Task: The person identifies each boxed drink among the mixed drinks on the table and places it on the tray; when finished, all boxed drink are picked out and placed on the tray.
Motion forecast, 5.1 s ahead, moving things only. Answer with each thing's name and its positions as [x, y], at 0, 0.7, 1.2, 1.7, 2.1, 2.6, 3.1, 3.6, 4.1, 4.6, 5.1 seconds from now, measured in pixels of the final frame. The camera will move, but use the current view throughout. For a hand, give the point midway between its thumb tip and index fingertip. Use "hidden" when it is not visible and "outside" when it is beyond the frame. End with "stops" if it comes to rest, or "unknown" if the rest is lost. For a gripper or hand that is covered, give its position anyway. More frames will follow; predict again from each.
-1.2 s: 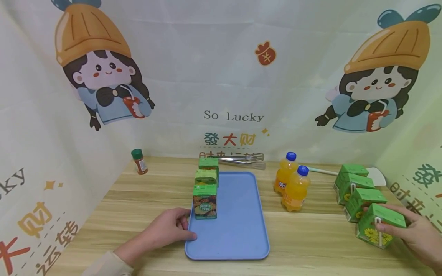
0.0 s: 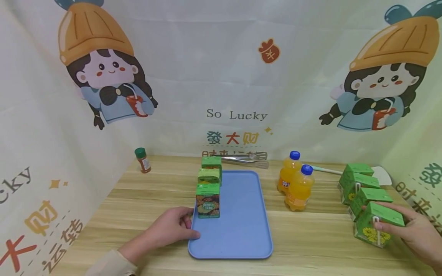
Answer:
green chrysanthemum tea carton: [378, 224] [361, 217] [335, 213] [306, 206] [286, 198] [261, 187] [249, 175] [244, 171] [242, 170] stops
right hand: [351, 206] [336, 201] [315, 198] [289, 193] [269, 186] [247, 176] [236, 164] [232, 159] stops

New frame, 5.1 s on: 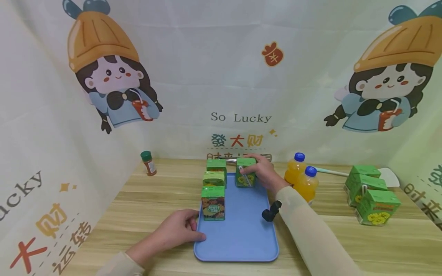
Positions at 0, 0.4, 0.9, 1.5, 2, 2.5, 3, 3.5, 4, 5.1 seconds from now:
right hand: [234, 162] [233, 162] [233, 162] [235, 159] [237, 155] [236, 153] [237, 156] [254, 159] [284, 158] [335, 164]

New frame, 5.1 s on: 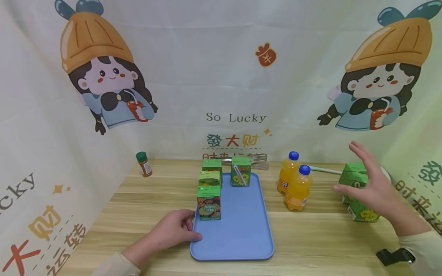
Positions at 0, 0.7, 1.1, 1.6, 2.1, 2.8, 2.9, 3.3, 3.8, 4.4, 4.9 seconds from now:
right hand: [328, 162] [341, 169] [344, 178] [344, 190] [344, 195] [346, 197] stops

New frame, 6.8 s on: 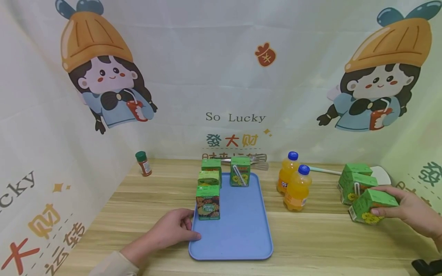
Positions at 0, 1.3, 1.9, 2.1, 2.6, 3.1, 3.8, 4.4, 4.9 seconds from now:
green chrysanthemum tea carton: [372, 207] [370, 207] [365, 200] [361, 200] [328, 192] [276, 189] [249, 186] [242, 185] [240, 184]
right hand: [354, 194] [352, 193] [347, 188] [342, 186] [308, 181] [259, 180] [234, 178] [229, 176] [227, 176]

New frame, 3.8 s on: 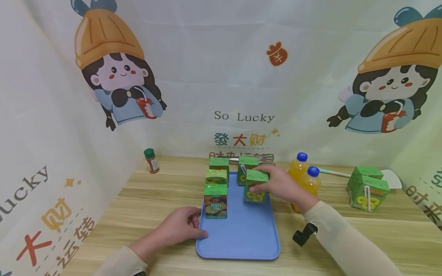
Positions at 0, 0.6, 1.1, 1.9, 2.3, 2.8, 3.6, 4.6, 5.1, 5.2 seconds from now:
green chrysanthemum tea carton: [256, 186] [250, 185] stops
right hand: [241, 177] [236, 176] [234, 175] [235, 176] [236, 175] [237, 174] [241, 169] [251, 160] [268, 160] [274, 160]

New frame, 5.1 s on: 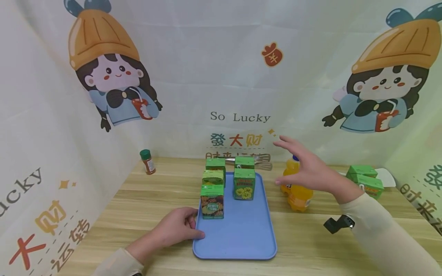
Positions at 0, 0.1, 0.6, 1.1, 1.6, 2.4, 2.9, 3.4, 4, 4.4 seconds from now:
right hand: [264, 160] [270, 160] [300, 159] [321, 164] [336, 169] [344, 176] stops

